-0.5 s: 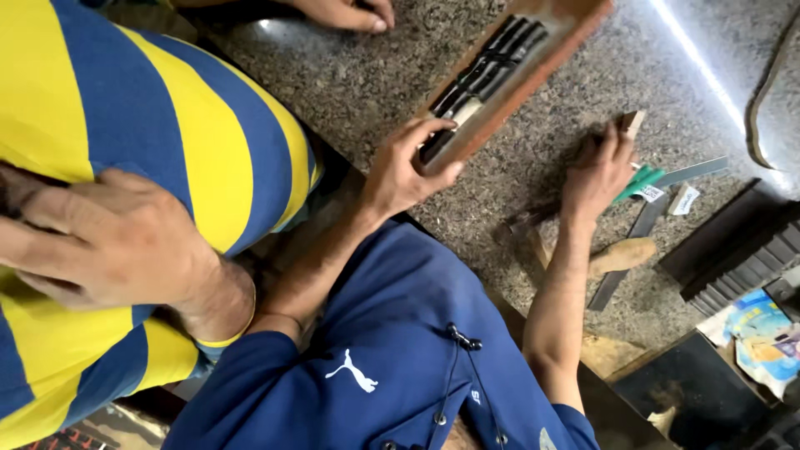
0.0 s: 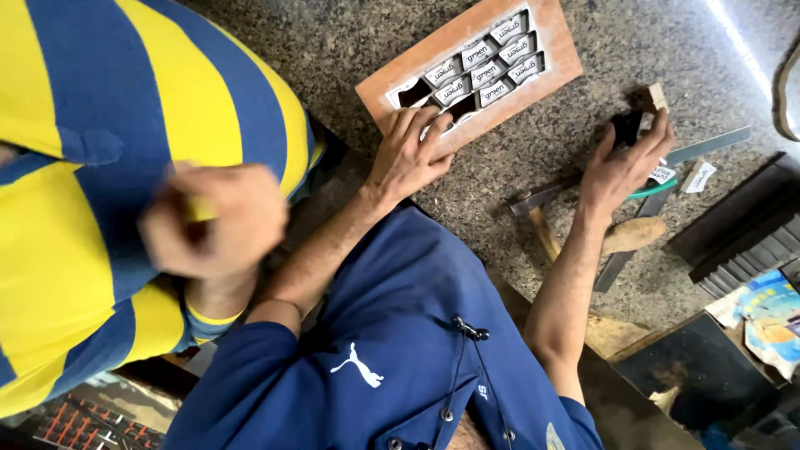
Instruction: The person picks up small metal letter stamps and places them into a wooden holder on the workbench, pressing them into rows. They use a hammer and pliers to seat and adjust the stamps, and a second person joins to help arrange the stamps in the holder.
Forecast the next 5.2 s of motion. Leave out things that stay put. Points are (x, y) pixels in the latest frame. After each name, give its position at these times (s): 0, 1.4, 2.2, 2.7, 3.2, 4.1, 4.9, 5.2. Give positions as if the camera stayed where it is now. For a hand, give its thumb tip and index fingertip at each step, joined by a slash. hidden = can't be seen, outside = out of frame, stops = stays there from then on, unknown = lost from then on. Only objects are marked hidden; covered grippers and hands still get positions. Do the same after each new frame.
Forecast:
wooden holder board with rows of labelled metal dies: (472, 77) (461, 79) (457, 84) (457, 84) (459, 76) (455, 71) (459, 67) (460, 62)
left hand: (448, 154)/(447, 115) (414, 96)/(456, 90) (312, 104)/(307, 114) (382, 124)/(375, 103) (415, 125)/(399, 93) (408, 88)/(400, 56) (455, 154)/(444, 106) (451, 155)/(440, 115)
right hand: (613, 130)/(665, 111) (530, 212)/(561, 198) (531, 211)/(560, 199) (531, 206)/(558, 194) (533, 203)/(559, 189) (542, 204)/(564, 188) (526, 221)/(552, 211) (523, 217)/(554, 209)

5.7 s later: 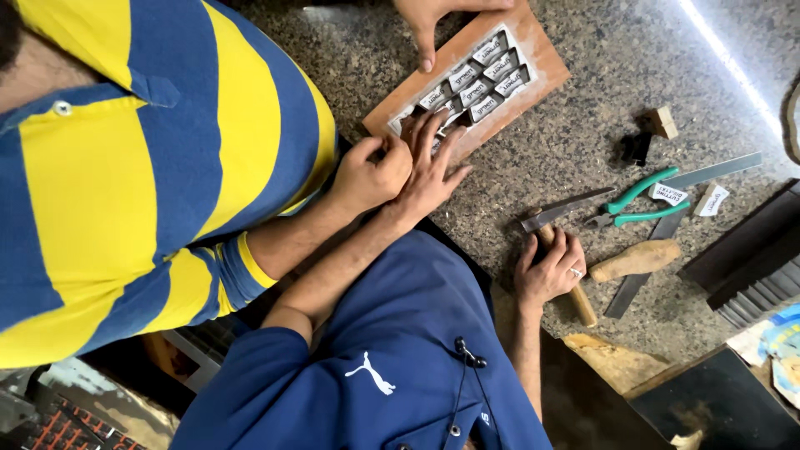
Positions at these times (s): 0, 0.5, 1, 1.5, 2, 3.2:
left hand: (467, 170)/(460, 130) (477, 207)/(480, 182) (455, 211)/(456, 189) (447, 201)/(455, 185) (448, 205)/(460, 190) (443, 106)/(448, 78)

